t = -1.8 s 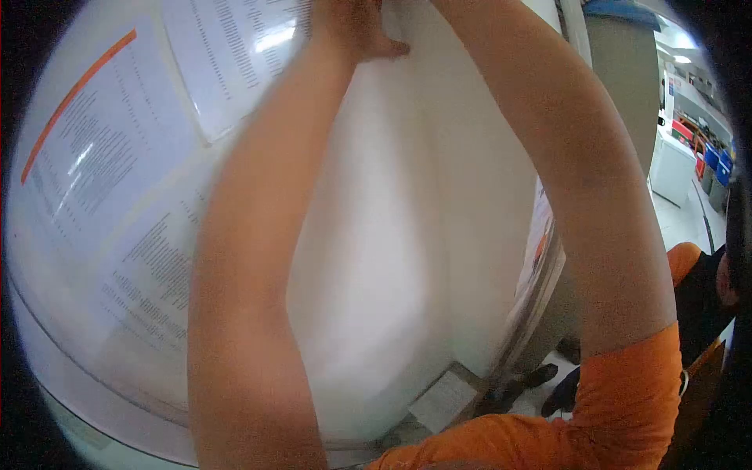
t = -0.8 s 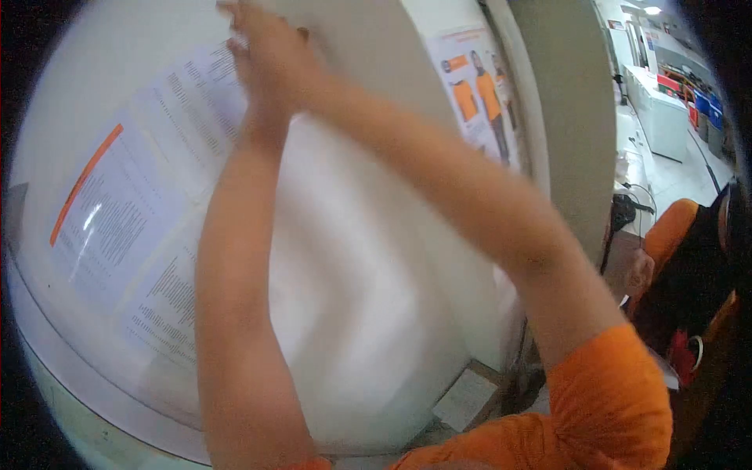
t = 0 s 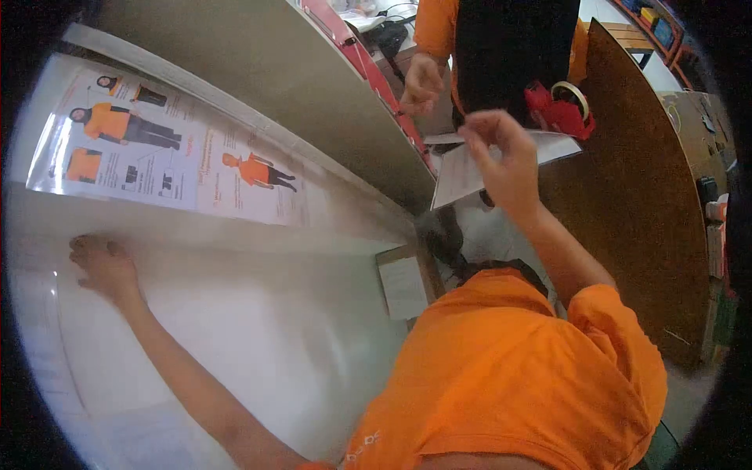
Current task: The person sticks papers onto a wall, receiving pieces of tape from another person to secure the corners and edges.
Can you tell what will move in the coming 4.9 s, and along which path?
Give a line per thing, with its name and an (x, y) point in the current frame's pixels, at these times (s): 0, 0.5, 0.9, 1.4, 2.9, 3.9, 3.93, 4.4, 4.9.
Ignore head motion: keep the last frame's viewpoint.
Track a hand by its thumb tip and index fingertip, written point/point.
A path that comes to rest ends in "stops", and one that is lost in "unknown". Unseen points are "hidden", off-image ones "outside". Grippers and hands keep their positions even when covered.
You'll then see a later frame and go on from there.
piece of clear tape: hidden (446, 106) (428, 220) (365, 324) (214, 418) (85, 417) (85, 416) (78, 413) hidden
left hand: (105, 242)/(79, 235) (322, 291)/(292, 280) (385, 298)/(383, 286) (371, 320)/(371, 311) (133, 452)/(114, 453) (99, 423)/(79, 416) (98, 421)/(79, 416) (99, 418)/(76, 414) (100, 417)/(77, 405)
right hand: (458, 140)/(462, 129) (441, 112)/(454, 85) (438, 234)/(438, 224) (369, 326)/(349, 308) (215, 407)/(210, 406) (87, 415)/(81, 406) (86, 415)/(80, 405) (74, 402)/(60, 390) unknown

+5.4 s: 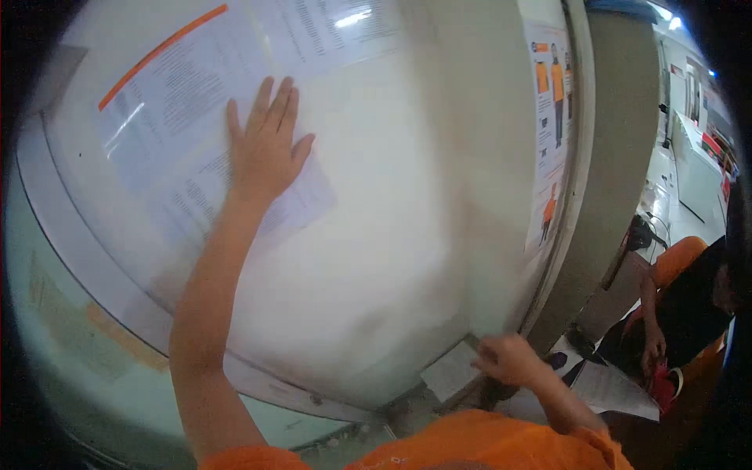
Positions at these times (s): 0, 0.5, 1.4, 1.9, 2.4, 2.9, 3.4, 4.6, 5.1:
laminated printed sheet: (451, 370) (451, 370) (451, 370) (451, 370) (452, 377) (449, 358) (449, 351) (437, 346) (412, 360)
small white tape scrap: hidden hidden hidden hidden hidden hidden hidden (465, 341) (482, 340)
left hand: (308, 137)/(297, 87) (438, 268)/(413, 230) (613, 372)/(616, 332) (523, 395)/(513, 382) (451, 411)/(442, 403) (448, 377)/(439, 370) (430, 351)/(432, 344) (421, 357)/(423, 366) (378, 365)/(380, 370)
right hand: (474, 365)/(485, 355) (531, 407)/(533, 398) (624, 441)/(623, 432) (578, 424)/(576, 417) (555, 435)/(556, 432) (512, 429)/(517, 426) (473, 359)/(471, 347) (474, 340)/(473, 344) (491, 337)/(491, 323)

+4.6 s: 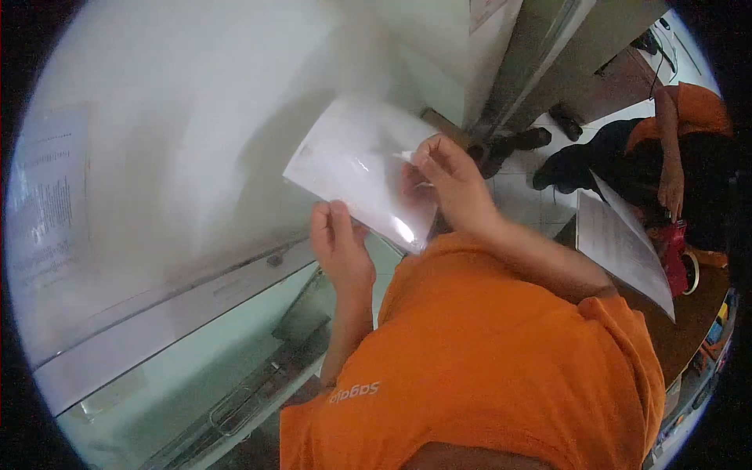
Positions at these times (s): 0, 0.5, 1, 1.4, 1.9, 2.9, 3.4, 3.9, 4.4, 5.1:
laminated printed sheet: (364, 168) (331, 203) (373, 200) (365, 122) hidden (88, 39) hidden hidden hidden hidden
small white tape scrap: (405, 155) (441, 132) hidden hidden hidden hidden hidden hidden hidden hidden
left hand: (338, 201)/(346, 214) (282, 234)/(291, 238) (346, 215)/(330, 208) (279, 169)/(237, 154) unknown
right hand: (420, 151)/(420, 158) (455, 126)/(450, 106) (495, 109)/(503, 100) (458, 129)/(426, 98) unknown

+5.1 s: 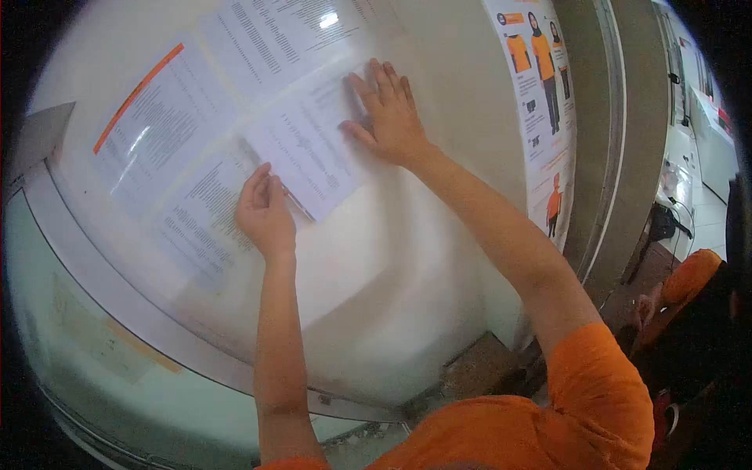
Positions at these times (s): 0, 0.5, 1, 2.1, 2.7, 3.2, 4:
laminated printed sheet: (320, 139) (326, 135) (324, 132) (329, 137) (334, 167) (336, 142) (326, 145)
left hand: (275, 180)/(268, 168) (285, 175)/(277, 165) (284, 167)/(275, 155) (313, 191)/(273, 134) (311, 179)/(276, 121) (330, 158)/(298, 101) (308, 172)/(295, 111)
right hand: (346, 124)/(354, 77) (350, 112)/(360, 68) (351, 106)/(366, 62) (347, 103)/(361, 59) (336, 104)/(356, 57) (372, 127)/(378, 90) (408, 348)/(416, 318)

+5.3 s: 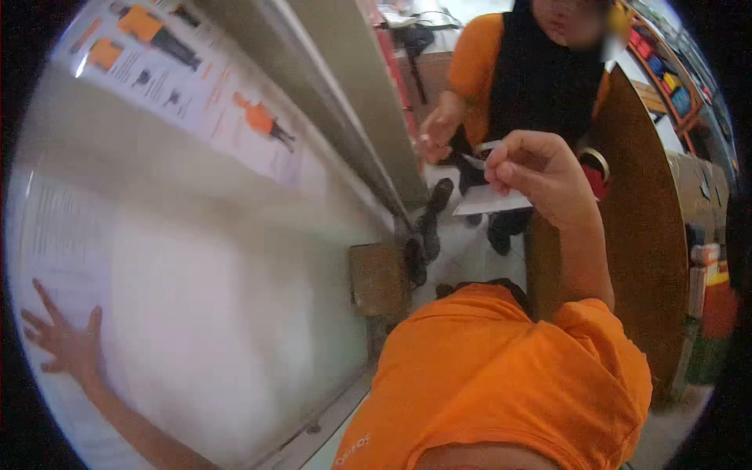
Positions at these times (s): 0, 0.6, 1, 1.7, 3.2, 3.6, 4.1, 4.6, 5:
laminated printed sheet: (65, 253) (43, 349) (50, 347) (48, 349) hidden (50, 347) (55, 279) (67, 231) (73, 220)
piece of clear tape: (488, 147) (58, 346) hidden hidden hidden hidden hidden hidden hidden
left hand: (73, 305)/(37, 283) (90, 313)/(33, 290) (64, 302)/(40, 289) (64, 294)/(37, 292) unknown
right hand: (496, 166)/(495, 166) (69, 346)/(50, 333) unknown

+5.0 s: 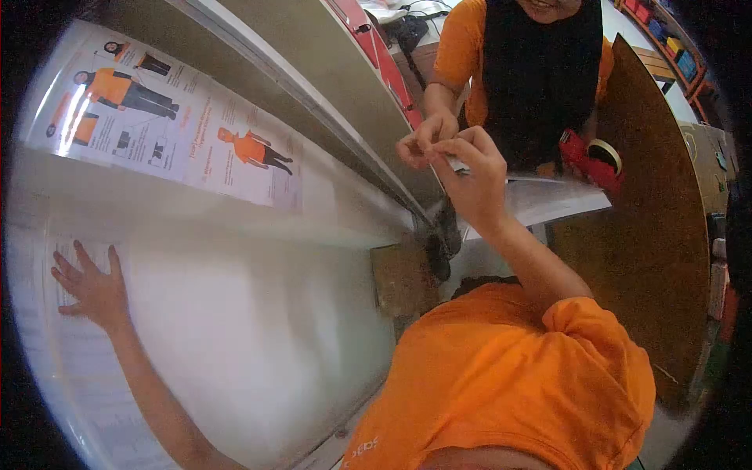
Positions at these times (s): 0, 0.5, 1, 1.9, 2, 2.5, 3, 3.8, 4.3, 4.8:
piece of clear tape: (430, 154) (428, 152) (433, 137) (444, 131) (445, 126) (431, 217) (301, 304) (74, 234) (48, 223) (50, 214)
right hand: (434, 156)/(441, 148) (434, 164)/(435, 151) (447, 152)/(443, 141) (449, 138)/(458, 108) (449, 136)/(456, 108) (446, 212)/(442, 202) (312, 310)/(296, 286) (68, 236)/(75, 229) (44, 222)/(52, 211) (46, 210)/(50, 197)

